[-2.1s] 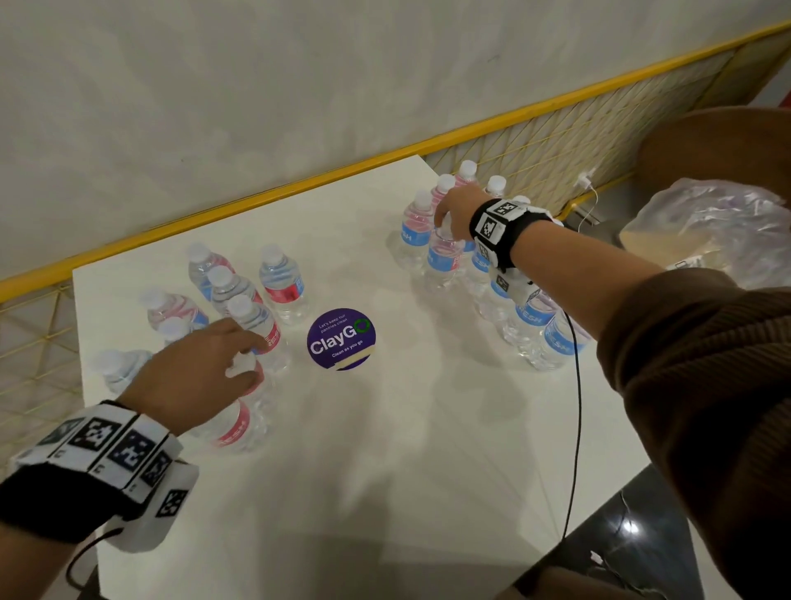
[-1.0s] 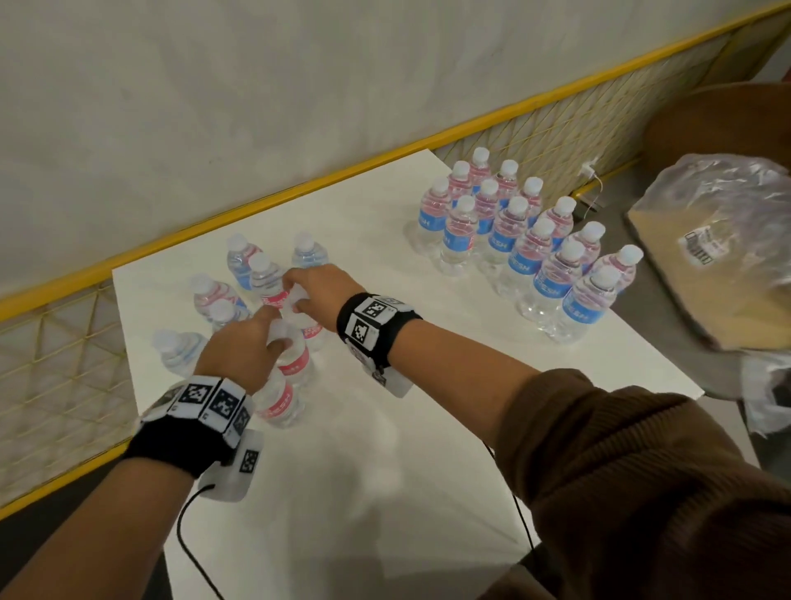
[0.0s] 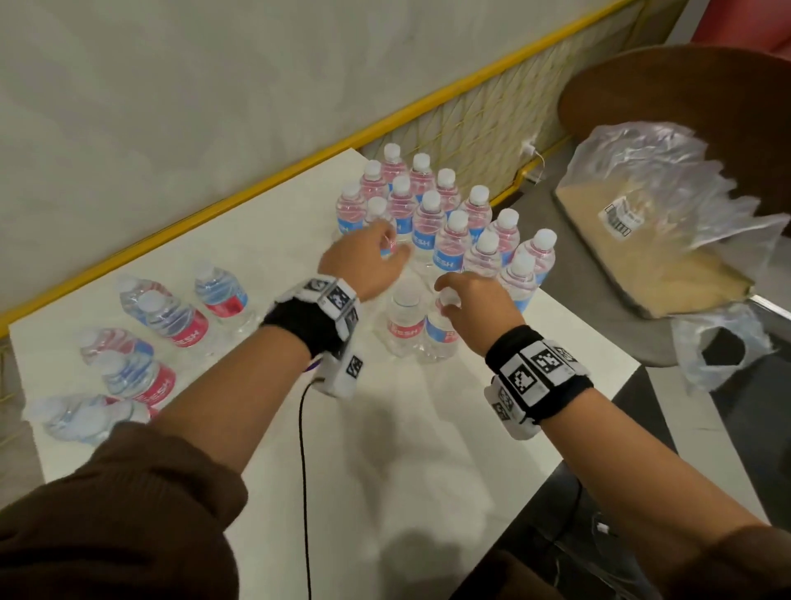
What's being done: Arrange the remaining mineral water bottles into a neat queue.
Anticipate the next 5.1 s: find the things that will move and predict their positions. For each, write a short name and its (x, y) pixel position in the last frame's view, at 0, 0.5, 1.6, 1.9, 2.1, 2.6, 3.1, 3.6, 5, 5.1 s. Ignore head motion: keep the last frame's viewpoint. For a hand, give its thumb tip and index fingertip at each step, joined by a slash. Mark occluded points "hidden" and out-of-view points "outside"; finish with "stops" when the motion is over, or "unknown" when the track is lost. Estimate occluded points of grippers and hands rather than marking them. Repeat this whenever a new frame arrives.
small water bottle with pink and blue label: (404, 319) (404, 319) (407, 315) (401, 319) (398, 320) (388, 312) (389, 313) (399, 264) (405, 254) (405, 254)
small water bottle with pink and blue label: (440, 325) (444, 322) (446, 319) (447, 317) (445, 318) (444, 320) (443, 321) (439, 320) (437, 291) (436, 284)
left hand: (408, 247)/(394, 236) (377, 212)/(380, 205) (422, 329)/(419, 295) (414, 330)/(413, 275) (413, 303)/(391, 296) (389, 304)/(395, 287) (398, 288)/(375, 289) (403, 236)/(406, 225) (410, 225)/(411, 208) (407, 222)/(411, 208)
right hand: (447, 304)/(436, 285) (448, 296)/(437, 278) (432, 344)/(454, 299) (434, 320)/(459, 272) (434, 317)/(452, 276) (436, 318)/(448, 283) (442, 302)/(445, 279) (440, 302)/(438, 277) (438, 276)/(436, 256) (440, 262)/(435, 243)

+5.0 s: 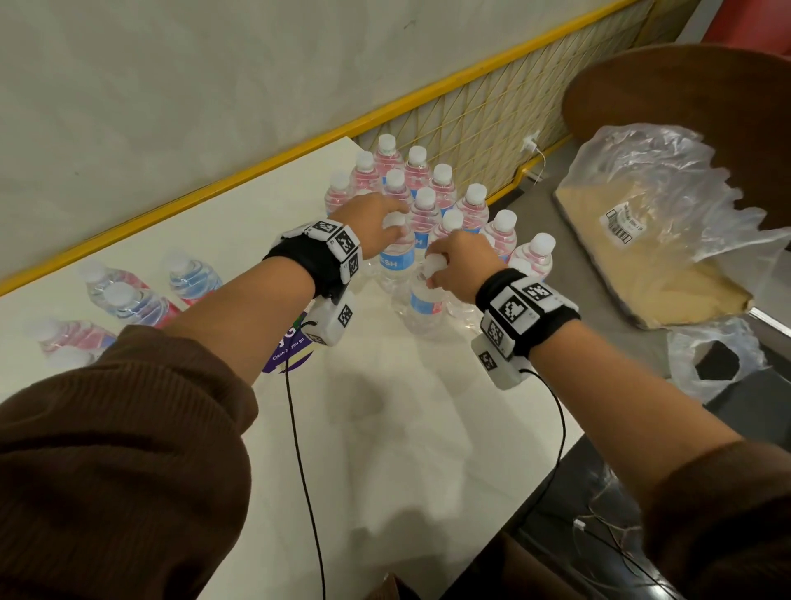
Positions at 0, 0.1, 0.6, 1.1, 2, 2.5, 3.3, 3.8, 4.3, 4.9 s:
small water bottle with pink and blue label: (428, 294) (427, 286) (427, 284) (424, 279) (419, 269) stops
small water bottle with pink and blue label: (76, 423) (76, 423) (76, 423) (76, 423) (76, 423) (130, 463) (435, 366) (473, 336) (461, 333) (452, 312)
small water bottle with pink and blue label: hidden hidden hidden hidden hidden (77, 454) (377, 367) (423, 332) (414, 333) (388, 345)
left hand: (401, 223)/(404, 205) (399, 220)/(404, 204) (397, 219)/(404, 205) (395, 218)/(403, 205) (243, 325)/(237, 294) (68, 425)/(67, 407) (392, 349)/(391, 328) (439, 312)/(429, 292) (434, 307)/(418, 288) (411, 315)/(393, 295)
right hand: (429, 279)/(428, 257) (431, 264)/(428, 244) (430, 256)/(413, 236) (428, 242)/(411, 235) (374, 273)/(363, 234) (86, 490)/(60, 438) (440, 352)/(435, 328) (475, 322)/(474, 294) (470, 309)/(453, 295) (460, 289)/(451, 268)

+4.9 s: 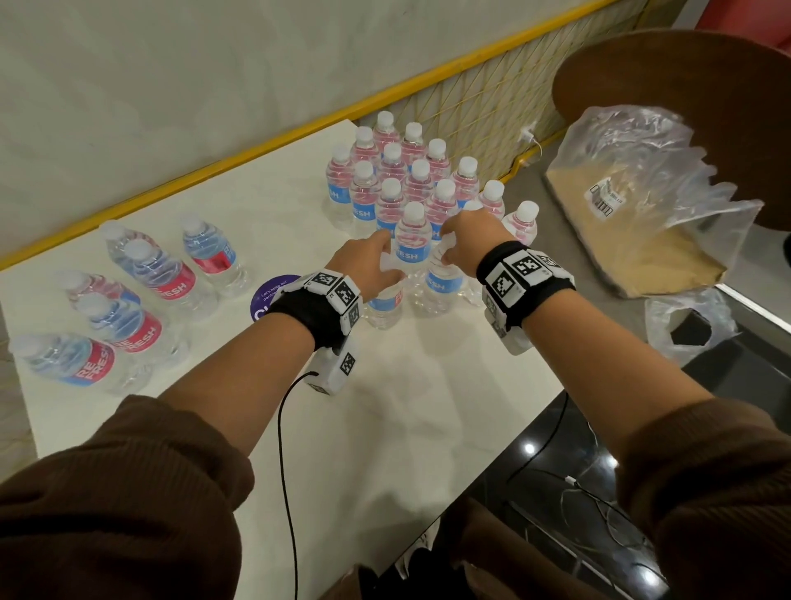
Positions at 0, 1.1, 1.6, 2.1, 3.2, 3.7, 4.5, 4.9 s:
small water bottle with pink and blue label: (383, 297) (449, 311) (471, 292) stops
small water bottle with pink and blue label: (211, 251) (211, 251) (211, 251) (211, 251) (310, 298) (369, 333) (404, 323) (404, 322)
small water bottle with pink and blue label: (162, 271) (162, 271) (162, 271) (162, 271) (162, 271) (173, 280) (349, 317) (355, 314)
left hand: (404, 271)/(388, 254) (441, 257)/(447, 217) (451, 251)/(452, 228) (448, 257)/(450, 233) (319, 272)/(316, 268) (174, 273)/(150, 246) (330, 296)/(361, 295) (353, 301)/(355, 289)
right hand: (450, 250)/(442, 232) (455, 286)/(464, 278) (489, 272)/(475, 250) (492, 270)/(472, 248) (320, 347)/(341, 279) (346, 352)/(364, 300) (384, 332)/(395, 294) (384, 334)/(396, 295)

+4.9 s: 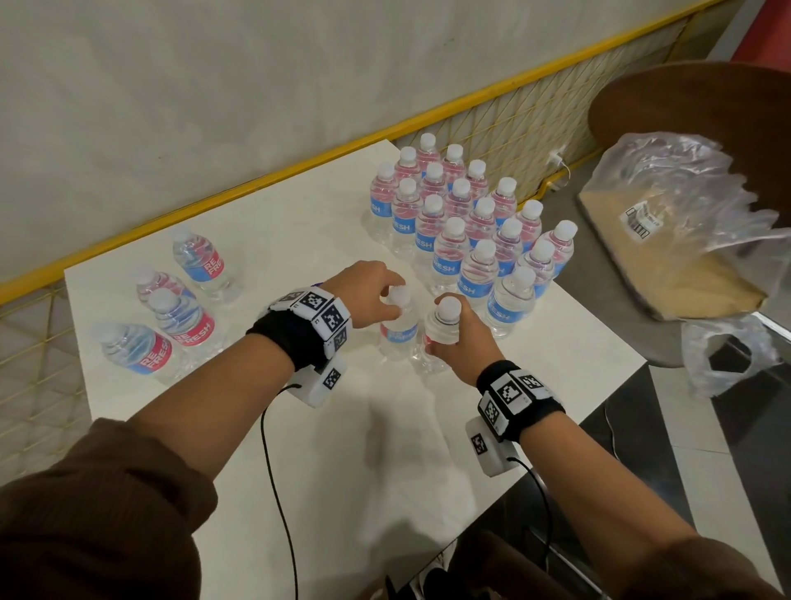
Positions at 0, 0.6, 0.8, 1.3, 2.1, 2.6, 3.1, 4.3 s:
small water bottle with pink and blue label: (441, 332) (441, 330) (439, 329) (440, 326) (423, 313) (402, 280) (382, 237) (385, 230)
small water bottle with pink and blue label: (398, 320) (374, 287) (356, 246) (357, 219) (358, 212) stops
left hand: (397, 308)/(399, 297) (377, 262)/(372, 261) (358, 223)/(361, 216) (351, 193)/(362, 178) (433, 262)/(451, 226) (399, 261)/(399, 247) (390, 217)/(383, 205) (386, 210)/(387, 192)
right hand: (424, 342)/(436, 304) (424, 342)/(436, 303) (423, 341)/(435, 304) (425, 343)/(435, 303) (409, 328)/(424, 283) (443, 398)/(432, 359) (517, 276)/(520, 259) (513, 276)/(512, 262)

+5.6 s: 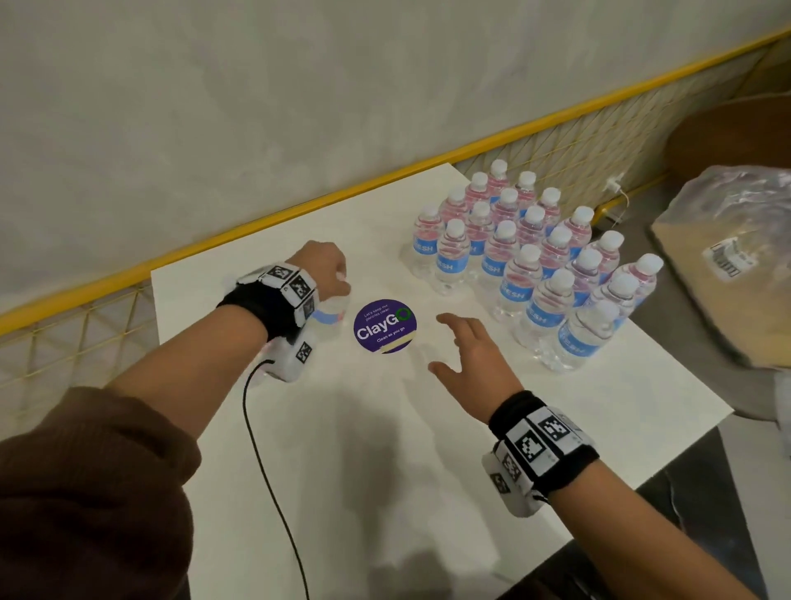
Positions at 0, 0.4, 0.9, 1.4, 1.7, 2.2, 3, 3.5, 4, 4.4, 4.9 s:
small water bottle with pink and blue label: (328, 304) (441, 382) (494, 376) (509, 348) (511, 346) (510, 333) (497, 316) (494, 296) stops
small water bottle with pink and blue label: hidden hidden (281, 336) (459, 328) (478, 316) (467, 310) (462, 287) (464, 275) stops
small water bottle with pink and blue label: (218, 349) (218, 349) (218, 349) (218, 349) (218, 349) (218, 349) (218, 349) (218, 349) (218, 349) (293, 362) (396, 381)
left hand: (346, 288)/(340, 283) (368, 325)/(358, 299) (280, 313)/(280, 303) (455, 313)/(455, 298) (489, 309)/(478, 291) (470, 312)/(470, 278) (463, 313)/(440, 303) (468, 300)/(450, 295) (442, 302)/(428, 284) (240, 330)/(206, 313) (409, 360)/(398, 356)
right hand: (429, 364)/(437, 314) (426, 398)/(442, 348) (475, 385)/(498, 340) (498, 360)/(532, 309) (512, 341)/(512, 306) (507, 345)/(513, 296) (489, 342)/(508, 341) (489, 323)/(505, 323) (476, 345)/(482, 359) (419, 360)/(425, 359) (380, 411)/(398, 351)

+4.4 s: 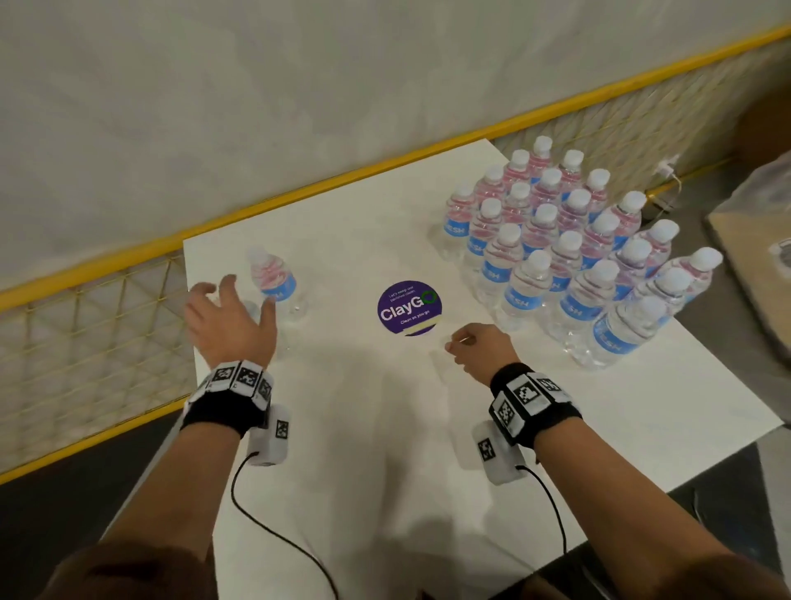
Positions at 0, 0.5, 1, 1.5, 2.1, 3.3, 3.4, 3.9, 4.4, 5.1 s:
small water bottle with pink and blue label: (317, 340) (420, 365) (547, 381) (560, 378) (588, 379) (546, 381) (542, 398) (531, 426) (592, 381) (584, 358)
small water bottle with pink and blue label: (273, 278) (273, 278) (277, 278) (477, 342) (531, 339) (557, 321) stops
left hand: (266, 304)/(234, 285) (434, 346)/(423, 341) (304, 272)/(269, 263) (498, 354)/(485, 332) (545, 333)/(545, 299) (564, 314)/(552, 286) (560, 323)/(546, 293) (544, 364)/(517, 356) (589, 348)/(558, 355) (574, 312)/(573, 287)
right hand: (444, 345)/(449, 344) (401, 394)/(422, 335) (516, 392)/(554, 358) (530, 390)/(570, 354) (577, 370)/(596, 331) (572, 394)/(577, 350) (538, 427)/(548, 368) (543, 457)/(538, 402) (563, 403)/(596, 370) (571, 386)/(607, 354)

